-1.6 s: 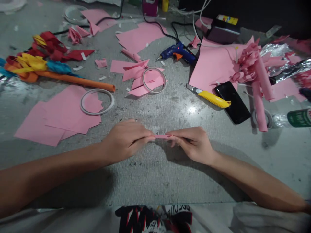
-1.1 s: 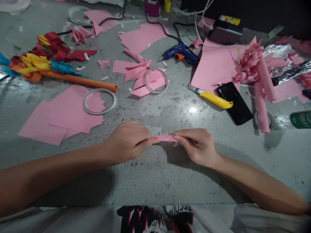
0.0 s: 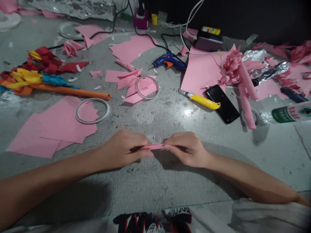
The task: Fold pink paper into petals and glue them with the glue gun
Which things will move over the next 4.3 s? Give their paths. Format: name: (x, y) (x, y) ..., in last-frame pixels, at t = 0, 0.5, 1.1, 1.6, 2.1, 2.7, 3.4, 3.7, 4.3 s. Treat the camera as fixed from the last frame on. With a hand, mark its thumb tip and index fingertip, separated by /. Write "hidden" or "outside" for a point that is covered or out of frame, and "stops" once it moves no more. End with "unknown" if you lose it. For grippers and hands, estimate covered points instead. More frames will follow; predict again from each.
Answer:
folded pink paper petal: (155, 147) (156, 147) (155, 150) (153, 146) (156, 151) (155, 147) (152, 143) (152, 140) (154, 137)
left hand: (154, 151)/(142, 153) (152, 148)/(138, 154) (152, 153)/(147, 154) (149, 148)/(136, 154) (149, 153)/(143, 158) (149, 148)/(149, 151) (151, 147)/(153, 144) (149, 144)/(154, 140) (151, 142)/(155, 137)
right hand: (164, 148)/(161, 150) (164, 149)/(164, 154) (162, 153)/(162, 157) (163, 152)/(177, 159) (163, 153)/(165, 158) (163, 152)/(159, 153) (165, 143)/(159, 141) (166, 143)/(160, 140) (165, 140)/(160, 137)

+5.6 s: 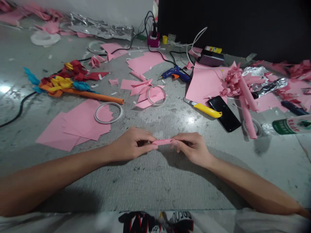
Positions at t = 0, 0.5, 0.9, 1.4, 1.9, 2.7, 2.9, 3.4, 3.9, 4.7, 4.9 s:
folded pink paper petal: (162, 142) (164, 145) (164, 144) (159, 134) (137, 117) hidden hidden hidden hidden (119, 91) (119, 91)
folded pink paper petal: hidden hidden hidden hidden hidden (153, 95) (153, 94) (154, 99) (153, 105) (158, 113) (158, 114)
thin white tape roll: (156, 95) (156, 95) (156, 95) (156, 95) (155, 96) (172, 88) stops
left hand: (158, 147)/(152, 151) (158, 147)/(147, 153) (156, 142)/(160, 146) (153, 135)/(154, 136) (134, 116)/(130, 115) (146, 106)/(148, 105) (145, 100)/(147, 100) (151, 97)/(151, 97) (151, 101)/(149, 105) (152, 110)/(154, 113) (152, 111)/(154, 114)
right hand: (172, 142)/(169, 147) (172, 147)/(169, 150) (175, 145)/(169, 147) (173, 142)/(169, 146) (159, 108)/(156, 102) (173, 95)/(170, 96) (171, 93)/(168, 93) (159, 97)/(160, 103) (154, 104)/(154, 100) (156, 112)/(155, 115) (157, 112)/(155, 115)

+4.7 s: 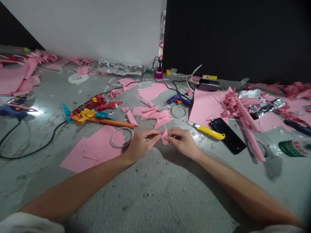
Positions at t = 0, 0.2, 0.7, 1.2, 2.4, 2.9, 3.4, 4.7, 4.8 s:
folded pink paper petal: (132, 118) (132, 118) (132, 118) (132, 118) (142, 116) (162, 135) (163, 134) (165, 138) (165, 138)
folded pink paper petal: (165, 137) (166, 138) (168, 145) (168, 147) (170, 135) (171, 134) (169, 134) (167, 137) (167, 138)
left hand: (160, 135)/(162, 138) (160, 136)/(162, 139) (164, 138)/(169, 135) (165, 140)/(168, 140) (143, 116)/(139, 121) (161, 134)/(157, 136) (162, 137)/(160, 125) (164, 137)/(167, 129) (163, 137)/(167, 130)
right hand: (164, 137)/(162, 139) (164, 137)/(163, 139) (166, 145)/(165, 147) (166, 147)/(163, 148) (170, 133)/(168, 135) (171, 131)/(169, 133) (169, 133)/(168, 133) (166, 137)/(164, 139) (166, 138)/(164, 139)

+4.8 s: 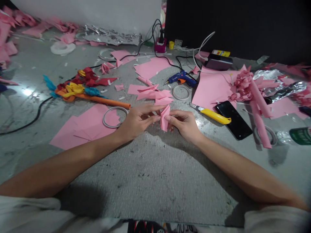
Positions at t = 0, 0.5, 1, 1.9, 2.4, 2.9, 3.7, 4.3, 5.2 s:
folded pink paper petal: (163, 118) (162, 120) (159, 116) (151, 120) (156, 119) (156, 118) (160, 120) (158, 113) (158, 116)
folded pink paper petal: (166, 118) (164, 120) (166, 119) (179, 120) (177, 120) (166, 118) (162, 122) (161, 113) (160, 115)
left hand: (161, 117)/(166, 110) (158, 114)/(157, 115) (160, 112)/(156, 113) (151, 110)/(143, 113) (160, 113)/(152, 116) (161, 112)/(156, 114) (162, 117)/(158, 105) (156, 108)/(144, 107) (161, 117)/(168, 110)
right hand: (164, 117)/(163, 120) (162, 118)/(162, 122) (163, 115)/(165, 121) (174, 116)/(178, 119) (172, 113)/(178, 116) (166, 116)/(167, 115) (163, 118)/(163, 114) (161, 121)/(162, 110) (166, 118)/(167, 112)

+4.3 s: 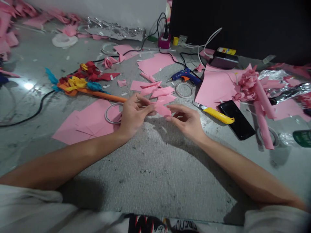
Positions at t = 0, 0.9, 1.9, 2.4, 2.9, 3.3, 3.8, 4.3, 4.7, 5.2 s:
folded pink paper petal: (162, 109) (161, 113) (161, 114) (163, 112) (167, 108) (167, 108) (165, 112) (165, 116) (166, 114) (165, 117)
folded pink paper petal: (164, 110) (163, 112) (163, 113) (162, 110) (161, 90) stops
left hand: (160, 104)/(147, 103) (165, 114)/(171, 107) (167, 121)/(167, 104) (164, 119)/(167, 107) (161, 113)/(158, 107) (159, 110)/(157, 110) (163, 114)/(165, 107) (164, 114)/(164, 112) (163, 112)/(163, 112) (165, 119)/(163, 119)
right hand: (164, 118)/(165, 107) (169, 115)/(170, 109) (171, 112)/(171, 107) (172, 110)/(172, 105) (175, 108)/(175, 106) (174, 109)/(174, 106) (171, 112)/(169, 108) (169, 114)/(168, 112) (167, 116)/(167, 107) (166, 118)/(164, 117)

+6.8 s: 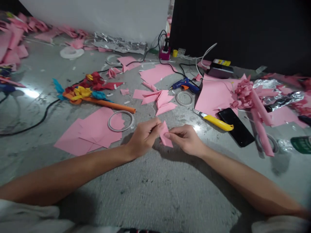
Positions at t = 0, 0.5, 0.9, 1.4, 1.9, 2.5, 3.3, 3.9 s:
folded pink paper petal: (165, 134) (161, 127) (161, 124) (173, 122) (170, 119) (170, 122) (169, 124) (203, 134)
left hand: (163, 125)/(156, 135) (157, 117)/(153, 127) (156, 113)/(152, 123) (169, 128)/(162, 132) (169, 127)/(162, 131) (168, 125)/(160, 130) (164, 119)/(154, 128) (168, 129)/(163, 134)
right hand: (164, 135)/(171, 146) (162, 134)/(163, 142) (165, 131)/(170, 141) (179, 115)/(181, 127) (177, 115)/(176, 124) (176, 116)/(175, 127) (178, 116)/(178, 126) (211, 140)/(205, 138)

